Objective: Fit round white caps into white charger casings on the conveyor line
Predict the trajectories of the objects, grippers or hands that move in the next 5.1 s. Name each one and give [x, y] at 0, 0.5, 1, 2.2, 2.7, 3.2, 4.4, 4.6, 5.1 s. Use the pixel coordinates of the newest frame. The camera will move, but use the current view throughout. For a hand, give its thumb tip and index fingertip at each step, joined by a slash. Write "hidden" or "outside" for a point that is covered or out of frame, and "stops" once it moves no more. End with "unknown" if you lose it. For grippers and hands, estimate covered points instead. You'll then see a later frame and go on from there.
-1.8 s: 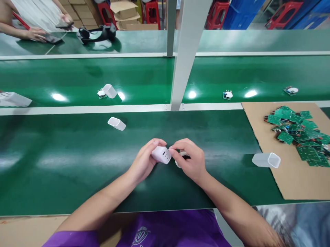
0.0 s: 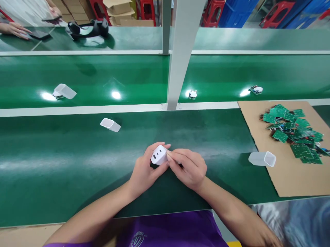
white three-port charger casing: [159, 156] [185, 154] hidden [159, 160] hidden [166, 169] [170, 177] [184, 180] [188, 172]
round white cap: hidden hidden hidden hidden hidden [179, 161] [173, 164] [179, 163] [179, 162]
right hand: [171, 156]/[167, 156] [168, 158]/[163, 155] [161, 154]/[159, 150] [169, 155]/[165, 153] [166, 156]/[161, 150] [175, 142]/[169, 141] [175, 148]/[167, 144] [178, 142]/[172, 140] [178, 142]/[170, 140]

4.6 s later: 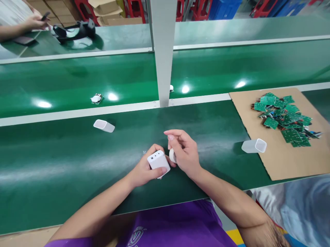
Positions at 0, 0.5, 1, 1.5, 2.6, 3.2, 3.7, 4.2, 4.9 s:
white three-port charger casing: [158, 163] [169, 158] [165, 158] [110, 92] [53, 98] stops
white three-port charger casing: [104, 126] [104, 126] [104, 126] [104, 126] [120, 134] [139, 140] [146, 158] [148, 164] [148, 158]
round white cap: [172, 156] [172, 155] [170, 154] [166, 149] hidden [165, 158] hidden hidden hidden
left hand: [169, 169]/[164, 157] [169, 163]/[169, 155] [166, 161]/[165, 151] [115, 98]/[105, 92] [122, 134]/[118, 131] [135, 135]/[144, 132] [152, 145]/[154, 147] [154, 151]/[154, 153] [153, 147]/[154, 149]
right hand: [170, 136]/[164, 135] [170, 136]/[163, 135] [171, 137]/[163, 134] [162, 134]/[156, 135] [146, 157]/[146, 157] [154, 148]/[154, 150] [158, 145]/[155, 146] unknown

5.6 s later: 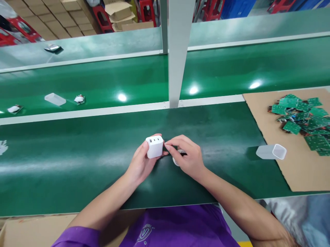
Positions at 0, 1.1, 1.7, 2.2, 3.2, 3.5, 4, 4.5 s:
white three-port charger casing: [155, 146] [161, 146] [164, 153] [172, 162] [168, 162] [169, 164] [168, 164] [167, 166]
round white cap: [177, 160] hidden [182, 159] [184, 154] [183, 157] [180, 159] [178, 159] [177, 160]
left hand: [150, 140]/[159, 135] [164, 155]/[158, 135] [154, 148]/[165, 138] [174, 168]/[175, 153] [163, 152]/[176, 149] [165, 157]/[173, 155] [171, 159]/[174, 156] [174, 160]/[175, 158]
right hand: [169, 145]/[165, 147] [174, 145]/[169, 144] [176, 139]/[170, 137] [181, 138]/[174, 134] [180, 136]/[174, 135] [177, 139]/[170, 137] [176, 140]/[169, 138] [175, 142]/[167, 140]

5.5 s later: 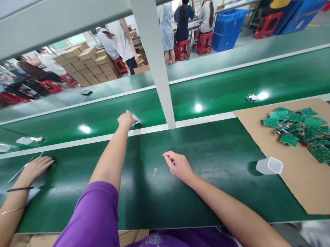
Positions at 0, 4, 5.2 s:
white three-port charger casing: [134, 119] [56, 143] [56, 143]
round white cap: [172, 171] hidden [168, 181]
right hand: [166, 156]/[162, 157] [163, 169]/[161, 168] [153, 184]/[153, 167]

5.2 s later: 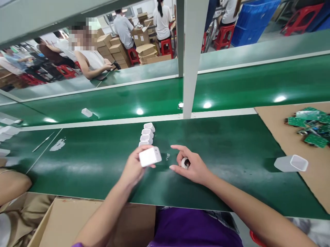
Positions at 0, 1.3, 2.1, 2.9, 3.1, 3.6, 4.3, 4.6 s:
round white cap: [185, 163] hidden hidden [189, 159] [197, 155] [193, 158] hidden hidden
white two-port charger casing: [150, 156] [154, 143] [164, 149] [172, 155] [181, 152] [177, 153] [178, 153] [180, 154]
left hand: [154, 159]/[152, 149] [154, 144]/[155, 137] [168, 153]/[163, 145] [179, 158]/[176, 148] [189, 155]/[183, 144] [187, 158]/[180, 146] [188, 159]/[181, 146] [190, 161]/[182, 145]
right hand: [170, 164]/[169, 149] [170, 154]/[171, 156] [175, 156]/[175, 157] [180, 147]/[181, 151] [188, 142]/[189, 147] [185, 148]/[184, 151] [187, 149]/[184, 150] [188, 151]/[185, 151]

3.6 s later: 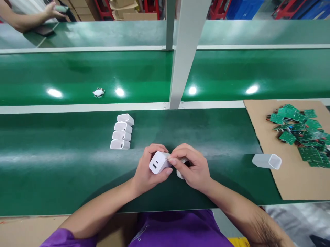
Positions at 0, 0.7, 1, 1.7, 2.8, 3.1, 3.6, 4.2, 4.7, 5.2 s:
white two-port charger casing: [160, 162] [161, 162] [163, 163] [163, 163] [164, 163] [164, 163] [163, 162] [164, 158] [163, 155] [156, 155]
left hand: [172, 168]/[164, 152] [173, 170]/[165, 151] [175, 171]/[167, 152] [173, 177]/[169, 152] [175, 175]/[170, 151] [175, 176]/[169, 151] [174, 176]/[169, 152] [172, 167]/[170, 147] [166, 158]/[170, 139] [159, 153]/[164, 142]
right hand: [171, 158]/[169, 161] [173, 157]/[169, 160] [174, 160]/[170, 161] [173, 161]/[170, 161] [175, 158]/[172, 159] [175, 159]/[172, 161] [173, 160]/[169, 161] [175, 154]/[172, 156] [171, 156]/[168, 156] [169, 164]/[160, 154]

